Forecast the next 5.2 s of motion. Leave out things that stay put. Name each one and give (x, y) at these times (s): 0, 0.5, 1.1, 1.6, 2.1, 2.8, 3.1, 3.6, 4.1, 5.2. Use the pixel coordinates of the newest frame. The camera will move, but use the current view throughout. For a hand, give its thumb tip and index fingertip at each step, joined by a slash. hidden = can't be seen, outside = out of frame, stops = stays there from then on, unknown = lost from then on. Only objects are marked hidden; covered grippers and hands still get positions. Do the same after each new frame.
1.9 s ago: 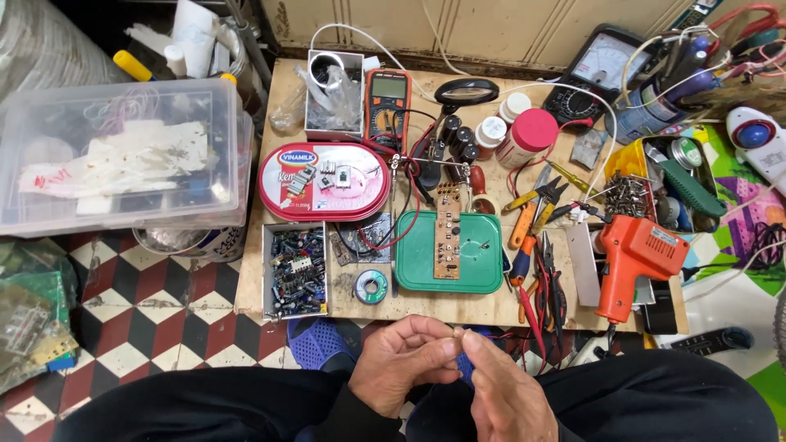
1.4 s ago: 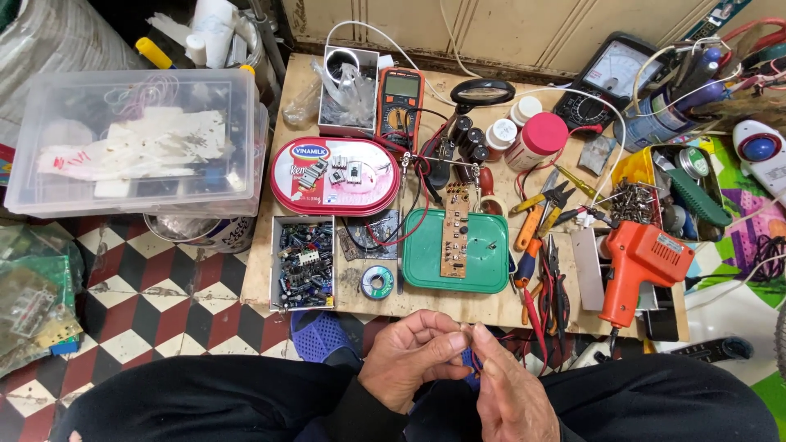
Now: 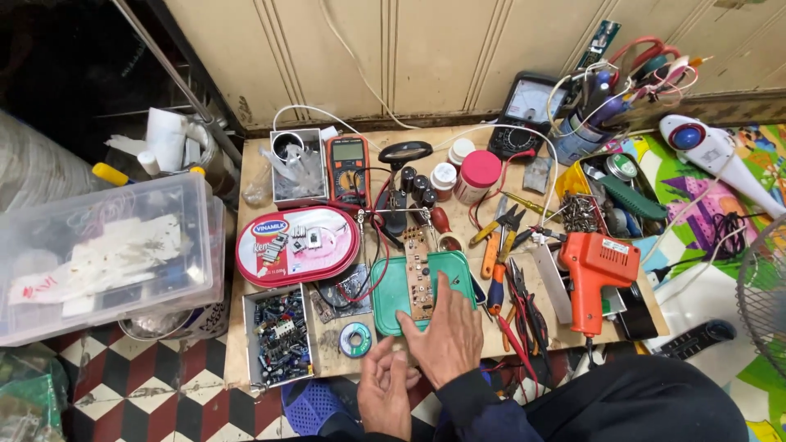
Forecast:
long brown circuit board: (419, 274) (422, 290) (400, 346) (394, 354) (393, 358) (389, 363) (390, 362) (402, 347) (413, 336) (411, 337)
left hand: (398, 353)/(392, 339) (404, 327)/(399, 311) (378, 330)/(371, 316) (354, 324)/(373, 315) (350, 328)/(377, 312) (342, 326)/(375, 312) (343, 326)/(373, 311) (361, 332)/(392, 314) (411, 355)/(408, 334) (409, 352)/(410, 332)
right hand: (402, 314)/(445, 273) (426, 336)/(460, 298) (420, 392)/(432, 348) (418, 401)/(428, 355) (417, 407)/(425, 358) (413, 413)/(423, 361) (414, 411)/(427, 360) (422, 395)/(438, 349) (426, 387)/(443, 344) (422, 387)/(439, 347)

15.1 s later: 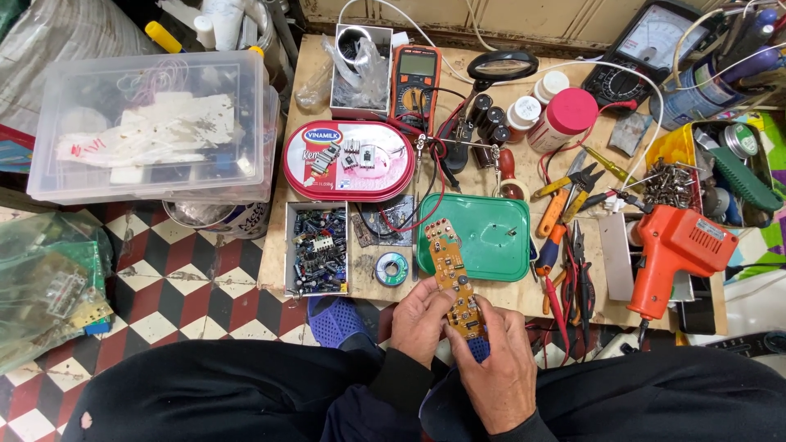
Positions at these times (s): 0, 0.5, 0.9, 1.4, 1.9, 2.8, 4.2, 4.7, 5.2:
right hand: (449, 332)/(481, 296) (450, 332)/(481, 297) (449, 332)/(480, 296) (450, 331)/(481, 297) (451, 331)/(482, 296) (451, 334)/(481, 296) (472, 320)/(472, 315) (470, 321)/(472, 310) (465, 324)/(464, 317)

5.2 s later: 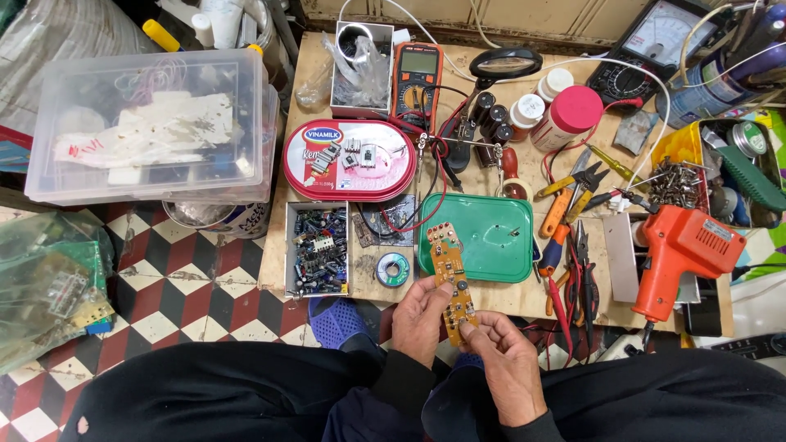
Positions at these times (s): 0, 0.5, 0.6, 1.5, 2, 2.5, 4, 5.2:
long brown circuit board: (452, 284) (452, 283) (452, 283) (452, 283) (453, 283) (453, 283) (455, 262) (462, 253)
left hand: (447, 287)/(448, 278) (448, 288)/(449, 278) (448, 288)/(450, 278) (447, 288)/(449, 278) (448, 288)/(449, 279) (447, 286)/(449, 277) (448, 286)/(435, 259) (445, 278)/(439, 256)
right hand: (465, 327)/(465, 319) (464, 326)/(462, 320) (464, 327)/(462, 321) (464, 327)/(462, 322) (464, 326)/(461, 320) (464, 327)/(462, 320) (464, 304)/(460, 298) (508, 311)/(508, 293)

